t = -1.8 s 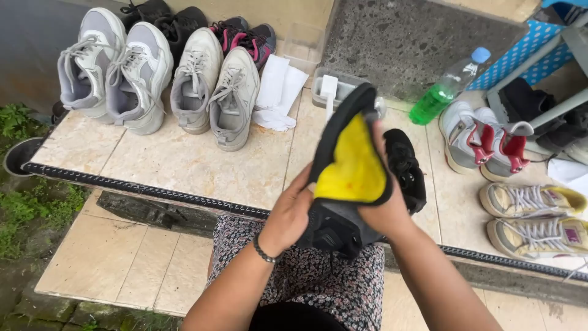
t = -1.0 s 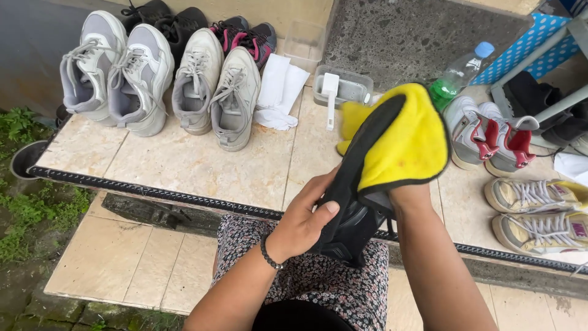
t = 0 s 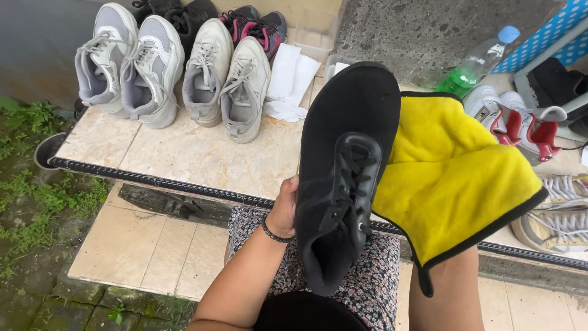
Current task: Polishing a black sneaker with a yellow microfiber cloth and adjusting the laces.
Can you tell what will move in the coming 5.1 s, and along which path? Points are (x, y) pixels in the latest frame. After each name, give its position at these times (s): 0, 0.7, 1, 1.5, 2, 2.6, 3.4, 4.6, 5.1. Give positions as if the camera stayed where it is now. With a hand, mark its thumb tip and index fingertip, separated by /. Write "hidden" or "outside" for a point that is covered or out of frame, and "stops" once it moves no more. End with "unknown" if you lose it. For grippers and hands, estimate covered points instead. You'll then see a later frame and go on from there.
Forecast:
black sneaker: (347, 170) (320, 160) (312, 157) (343, 175) (348, 187) (337, 163) (320, 144) (336, 146) (329, 146)
yellow and gray microfiber cloth: (450, 179) (417, 173) (385, 200) (399, 186) (418, 188) (412, 180) (382, 194) (377, 203) (381, 212)
left hand: (297, 175)/(330, 171) (306, 172)/(338, 172) (298, 172)/(327, 171) (268, 179)/(294, 178) (302, 172)/(333, 170) (307, 170)/(342, 166) (285, 161)/(316, 152) (300, 181)/(305, 138) (289, 181)/(293, 139)
right hand: (413, 179)/(404, 180) (410, 192)/(403, 192) (407, 193)/(400, 193) (413, 199)/(407, 197) (412, 206)/(407, 203) (404, 208)/(400, 205) (398, 217)/(396, 212) (382, 211)/(382, 205) (380, 210)/(380, 204)

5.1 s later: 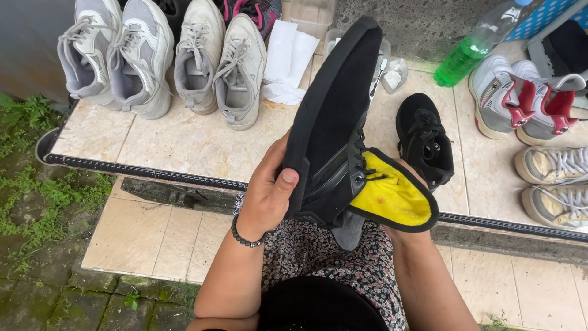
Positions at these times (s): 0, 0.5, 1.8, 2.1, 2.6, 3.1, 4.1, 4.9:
black sneaker: (333, 129) (317, 130) (315, 127) (313, 128) (315, 131) (298, 124) (277, 119) (241, 111)
yellow and gray microfiber cloth: (388, 195) (390, 198) (379, 200) (373, 198) (377, 200) (376, 206) (375, 208) (365, 214)
left hand: (291, 169)/(294, 123) (276, 157)/(290, 120) (276, 164)/(281, 124) (272, 168)/(278, 124) (270, 169)/(276, 126) (260, 162)/(269, 122) (243, 166)/(254, 124) (209, 161)/(227, 121)
right hand: (387, 193)/(387, 186) (386, 196)/(386, 188) (384, 203)/(385, 194) (371, 195)/(374, 182) (366, 198)/(369, 183) (364, 202)/(364, 183) (364, 202)/(364, 184) (361, 215)/(355, 194)

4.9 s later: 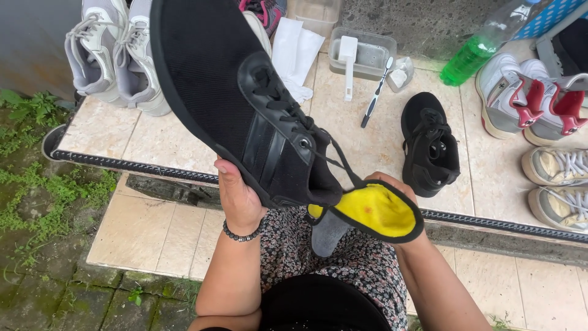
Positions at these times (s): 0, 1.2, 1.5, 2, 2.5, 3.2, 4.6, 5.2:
black sneaker: (248, 106) (267, 114) (256, 109) (318, 116) (347, 117) (314, 121) (336, 148) (338, 147)
yellow and gray microfiber cloth: (370, 211) (406, 180) (471, 179) (341, 199) (374, 186) (453, 177) (371, 130) (419, 138)
left hand: (216, 156)/(234, 116) (231, 134)/(278, 118) (223, 133)/(262, 112) (294, 160)/(285, 120) (315, 178)/(301, 125) (268, 135)/(310, 123) (302, 145)/(320, 140) (295, 145)/(332, 145)
right hand: (366, 212)/(361, 191) (460, 172)/(442, 159) (577, 199)/(572, 149) (414, 175)/(416, 132) (387, 165)/(375, 161) (392, 176)/(400, 138) (358, 172)/(353, 158) (442, 131)/(447, 124)

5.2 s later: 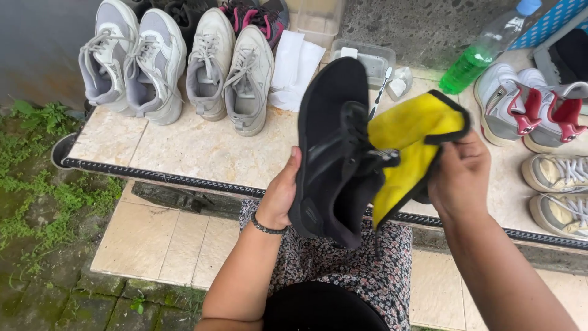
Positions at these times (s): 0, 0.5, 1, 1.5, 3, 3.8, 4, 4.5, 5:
black sneaker: (335, 152) (338, 152) (336, 152) (333, 132) (330, 123) (301, 122) (319, 124) stops
yellow and gray microfiber cloth: (413, 143) (389, 157) (402, 157) (388, 151) (354, 189) (370, 180) (354, 188) (355, 190) (356, 192)
left hand: (294, 150)/(330, 150) (297, 150)/(327, 151) (293, 149)/(324, 154) (312, 160)/(307, 127) (333, 174)/(302, 134) (293, 158)/(271, 126) (315, 173)/(287, 134) (309, 172)/(278, 134) (310, 172)/(283, 135)
right hand: (435, 136)/(440, 129) (377, 160)/(388, 155) (381, 154)/(384, 152) (377, 157)/(376, 163) (364, 173)/(357, 170) (386, 174)/(389, 166) (354, 181)/(354, 175) (360, 180)/(358, 170) (359, 179)/(362, 170)

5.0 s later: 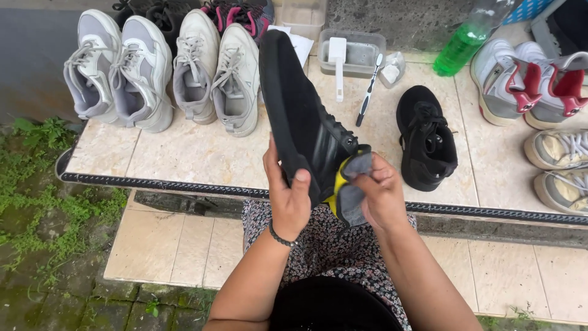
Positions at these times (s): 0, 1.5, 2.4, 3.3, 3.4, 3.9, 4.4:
black sneaker: (303, 124) (337, 125) (326, 125) (315, 123) (314, 122) (319, 131) (332, 155)
yellow and gray microfiber cloth: (351, 187) (362, 200) (378, 194) (386, 190) (389, 189) (371, 195) (360, 205)
left hand: (299, 172)/(269, 136) (323, 183)/(305, 136) (305, 170)/(294, 133) (303, 171)/(281, 135) (301, 176)/(279, 141) (314, 192)/(284, 150) (333, 218)/(314, 153)
right hand: (353, 174)/(355, 164) (372, 173)/(367, 177) (421, 157)/(380, 164) (436, 171)/(408, 158) (438, 179)/(414, 166) (384, 189)/(401, 170) (364, 186)/(371, 181)

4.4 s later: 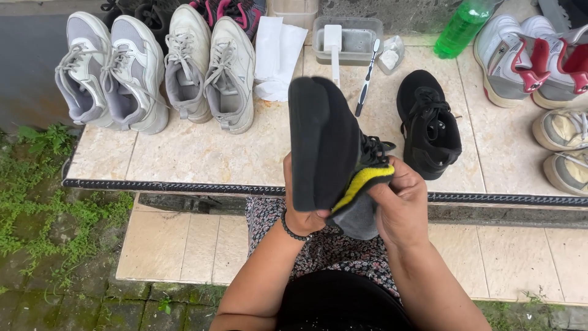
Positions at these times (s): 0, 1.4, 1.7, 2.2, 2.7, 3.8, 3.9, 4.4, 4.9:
black sneaker: (329, 147) (336, 134) (365, 147) (353, 150) (354, 149) (304, 119) (303, 115) (326, 112) (288, 130)
yellow and gray microfiber cloth: (360, 198) (415, 153) (412, 137) (429, 130) (431, 129) (408, 167) (374, 178) (361, 188) (369, 166)
left hand: (331, 213)/(310, 146) (307, 166)/(305, 127) (331, 179)/(331, 135) (315, 169)/(326, 135) (313, 166)/(326, 133) (289, 162)/(277, 130) (297, 161)/(273, 126) (317, 175)/(286, 128) (279, 159)/(263, 135)
right hand: (364, 178)/(371, 173) (344, 170)/(388, 114) (408, 111)/(429, 81) (385, 133)/(426, 81) (396, 131)/(421, 100) (394, 165)/(403, 137) (379, 194)/(388, 145) (380, 156)/(384, 164) (408, 140)/(379, 129)

